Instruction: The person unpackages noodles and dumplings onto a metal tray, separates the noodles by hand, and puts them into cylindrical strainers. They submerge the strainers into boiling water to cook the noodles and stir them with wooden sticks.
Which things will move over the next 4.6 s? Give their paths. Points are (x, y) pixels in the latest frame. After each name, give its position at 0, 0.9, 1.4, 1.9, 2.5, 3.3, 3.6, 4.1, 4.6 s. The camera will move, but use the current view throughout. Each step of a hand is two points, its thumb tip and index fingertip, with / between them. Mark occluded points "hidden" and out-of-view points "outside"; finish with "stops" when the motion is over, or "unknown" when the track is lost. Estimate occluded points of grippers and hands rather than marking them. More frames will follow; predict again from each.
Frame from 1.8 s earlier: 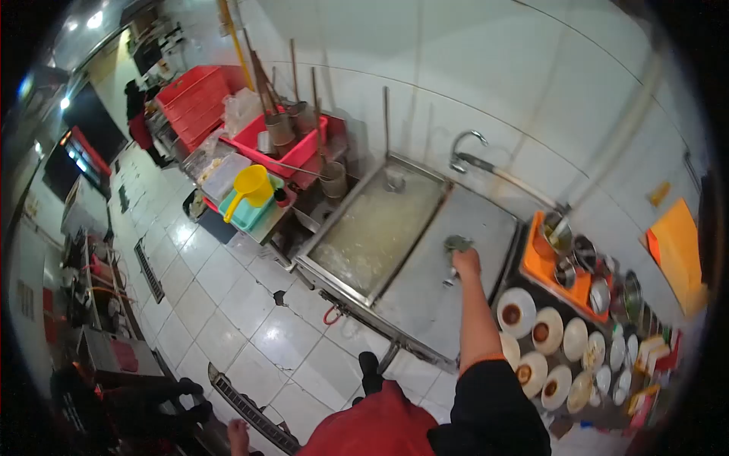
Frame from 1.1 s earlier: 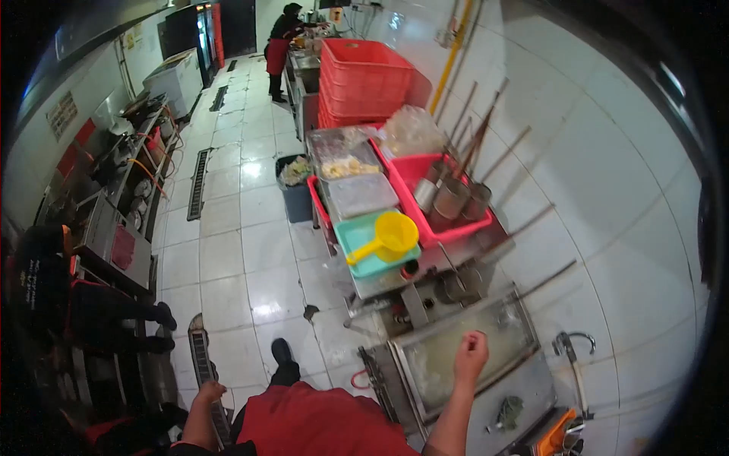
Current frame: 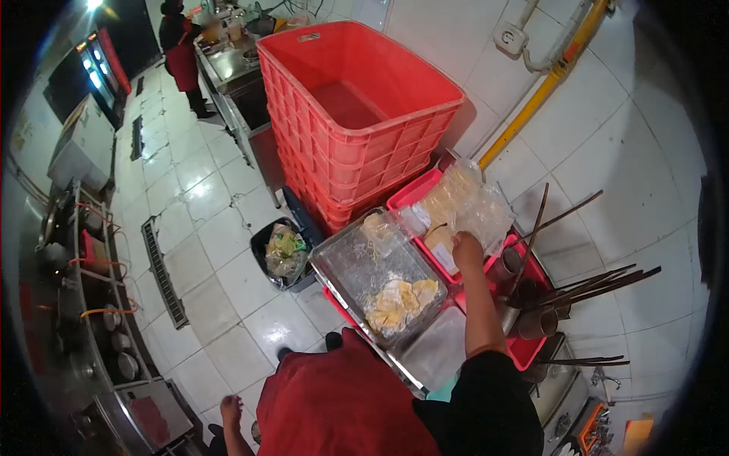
labelled plastic bag of thin noodles: (444, 245) (345, 248) (335, 256) (352, 242) (343, 247) (328, 259) (332, 254) (341, 256) (351, 258)
left hand: (235, 392)/(238, 393) (340, 234)/(357, 243) (336, 244)/(345, 251) (347, 226)/(347, 228) (352, 232)/(351, 235) (339, 234)/(345, 249) (336, 223)/(349, 240) (351, 226)/(356, 242) (358, 228)/(358, 242)
right hand: (455, 238)/(458, 237) (377, 264)/(381, 260) (383, 269)/(382, 269) (377, 250)/(378, 238) (353, 245)/(367, 224) (344, 246)/(353, 236) (358, 246)/(359, 240) (370, 248)/(369, 244) (374, 253)/(371, 243)

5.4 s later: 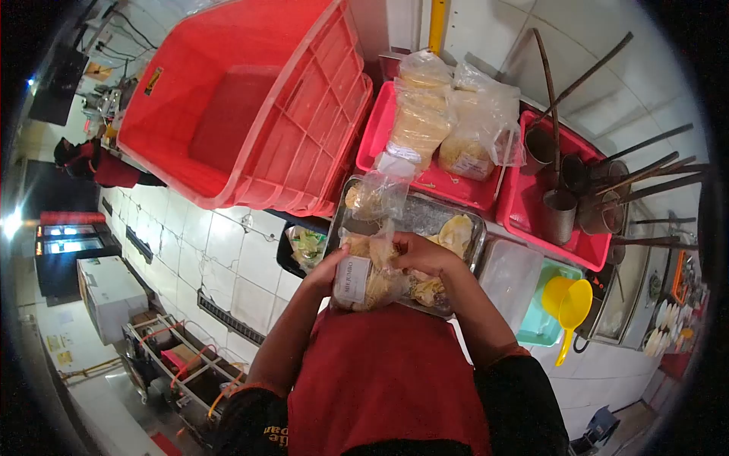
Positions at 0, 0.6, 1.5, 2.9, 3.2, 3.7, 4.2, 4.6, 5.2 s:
labelled plastic bag of thin noodles: (364, 272) (387, 274) (399, 194) (449, 156) (441, 166) stops
labelled plastic bag of wide noodles: (468, 153) (468, 153) (468, 153) (519, 115) (473, 228) (403, 236) (387, 233) (414, 225) (488, 140)
clump of thin yellow noodles: hidden hidden (451, 302) (395, 269) stops
left hand: (344, 238)/(364, 246) (359, 254)/(376, 259) (350, 180)/(378, 179) (412, 184)/(400, 138) (416, 204)/(454, 195) (344, 225)/(365, 207) (344, 212)/(355, 194) (384, 214)/(398, 189) (454, 155)/(472, 169)
right hand: (386, 264)/(377, 245) (374, 268)/(383, 240) (420, 337)/(423, 272) (584, 52)/(569, 69) (601, 174)/(569, 165) (417, 252)/(416, 220) (375, 279)/(395, 227) (414, 260)/(432, 201) (490, 137)/(485, 113)

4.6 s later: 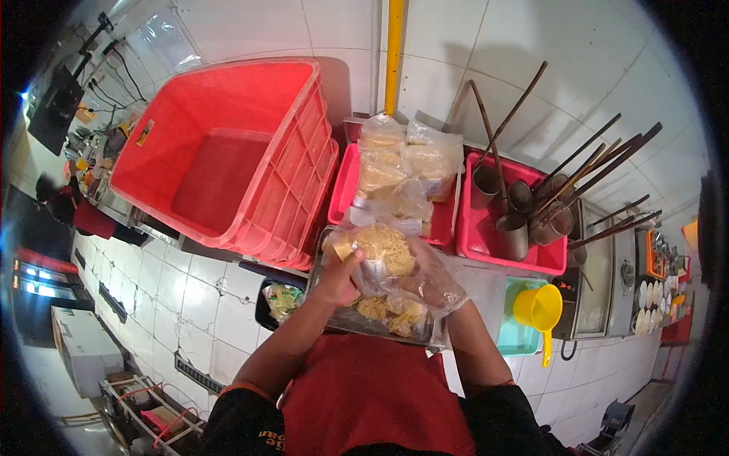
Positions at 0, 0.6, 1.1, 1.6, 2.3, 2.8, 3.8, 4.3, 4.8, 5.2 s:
labelled plastic bag of wide noodles: (384, 259) (438, 183) (451, 202) stops
bundle of wide yellow noodles: hidden hidden (476, 155) (351, 276) (359, 270) (364, 273) (370, 275) (370, 268) (367, 265) (364, 265)
left hand: (359, 248)/(368, 230) (411, 199)/(428, 209) (359, 279)/(359, 265) (327, 306)/(317, 290) (329, 300)/(316, 284) (352, 266)/(354, 256) (355, 248)/(365, 252) (364, 260)/(368, 254) (360, 267)/(367, 242) (359, 267)/(364, 252)
right hand: (388, 280)/(396, 234) (440, 179)/(434, 160) (468, 155)/(464, 131) (354, 284)/(350, 262) (372, 276)/(366, 253) (376, 281)/(367, 262) (376, 279)/(367, 255) (377, 278)/(373, 256) (375, 276)/(374, 250) (372, 274)/(372, 246)

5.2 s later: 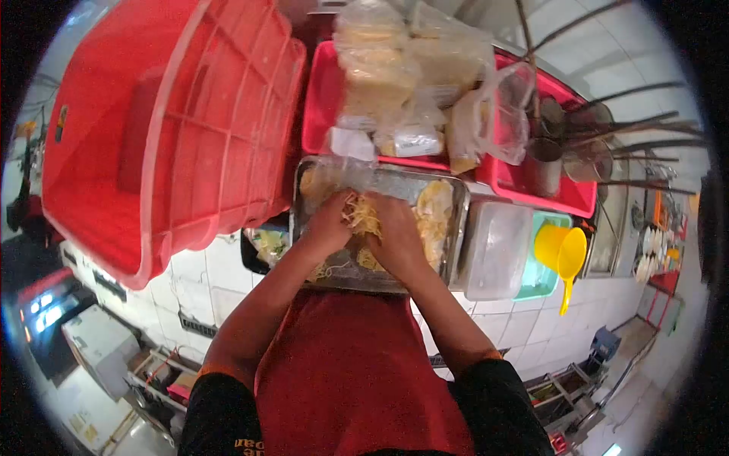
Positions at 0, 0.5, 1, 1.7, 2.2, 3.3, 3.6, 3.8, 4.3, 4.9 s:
bundle of wide yellow noodles: (363, 215) (362, 207) (377, 204) (374, 200) (375, 210) (465, 204) (596, 171) (521, 147) (514, 157) (514, 157)
cylindrical metal strainer with wooden handle: (544, 165) (544, 165) (543, 158) (515, 154) stops
left hand: (355, 215)/(359, 193) (355, 220)/(365, 192) (370, 214)/(376, 186) (364, 198)/(364, 181) (366, 212)/(362, 202) (337, 193)/(341, 187) (331, 244)/(321, 221) (326, 266)/(314, 241) (325, 256)/(309, 239) (323, 273)/(307, 258)
right hand: (376, 231)/(373, 194) (381, 235)/(381, 210) (541, 169)/(546, 160) (520, 175)/(521, 164) (384, 218)/(380, 200) (465, 218)/(471, 182) (592, 178)/(605, 152) (530, 159)/(536, 145) (472, 203)/(471, 191) (328, 274)/(315, 256)

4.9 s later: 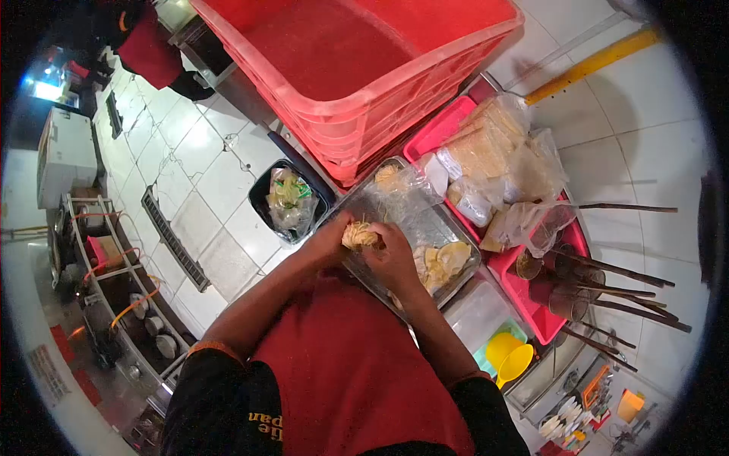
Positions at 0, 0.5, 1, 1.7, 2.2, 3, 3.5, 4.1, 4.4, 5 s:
ball of thin yellow noodles: (360, 236) (360, 228) (356, 228) (366, 224) (361, 239) (370, 234) (372, 240) (357, 230) (360, 229) (461, 246)
left hand: (353, 243)/(352, 223) (354, 230)/(356, 216) (347, 220)/(354, 212) (368, 198)/(381, 207) (354, 196)/(367, 205) (348, 182)/(359, 186) (366, 245)/(385, 224) (346, 222)/(352, 206) (345, 217)/(353, 201) (381, 216)/(388, 203)
right hand: (369, 244)/(372, 224) (369, 241)/(381, 221) (365, 236)/(379, 215) (362, 252)/(373, 228) (365, 242)/(370, 225) (370, 247)/(386, 215) (375, 252)/(386, 216) (360, 241)/(365, 211) (365, 243)/(375, 212) (444, 256)/(454, 236)

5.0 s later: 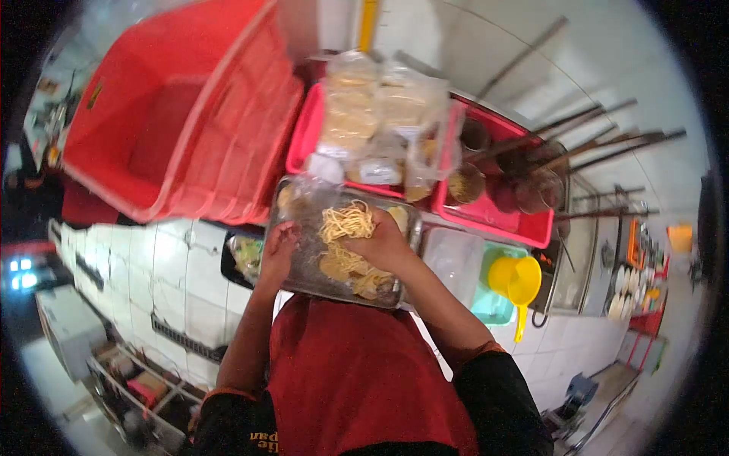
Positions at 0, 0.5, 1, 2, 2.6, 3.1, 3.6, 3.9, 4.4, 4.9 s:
ball of thin yellow noodles: (347, 222) (519, 198) (494, 124) (465, 138) stops
bundle of wide yellow noodles: (460, 186) (460, 186) (460, 186) (460, 186) (460, 186) (460, 186) (460, 186) (462, 189) (512, 210) (574, 335)
cylindrical metal strainer with wooden handle: (464, 185) (464, 185) (464, 185) (464, 185) (464, 185) (464, 185) (464, 185) (464, 186) (510, 206) (572, 335)
left hand: (293, 235)/(294, 220) (354, 273)/(355, 248) (323, 273)/(309, 263) (321, 273)/(319, 255) (321, 265)/(307, 260) (324, 279)/(316, 255) (327, 271)/(306, 259) (310, 277)/(311, 251) (322, 267)/(311, 253) (318, 255)/(311, 244)
right hand: (338, 240)/(337, 217) (515, 197)/(519, 179) (497, 120)/(500, 113) (505, 108)/(500, 112) (476, 164)/(471, 158) (471, 177)/(472, 175) (502, 126)/(504, 125) (480, 154)/(478, 144) (567, 223)/(558, 220) (614, 314)/(611, 319)

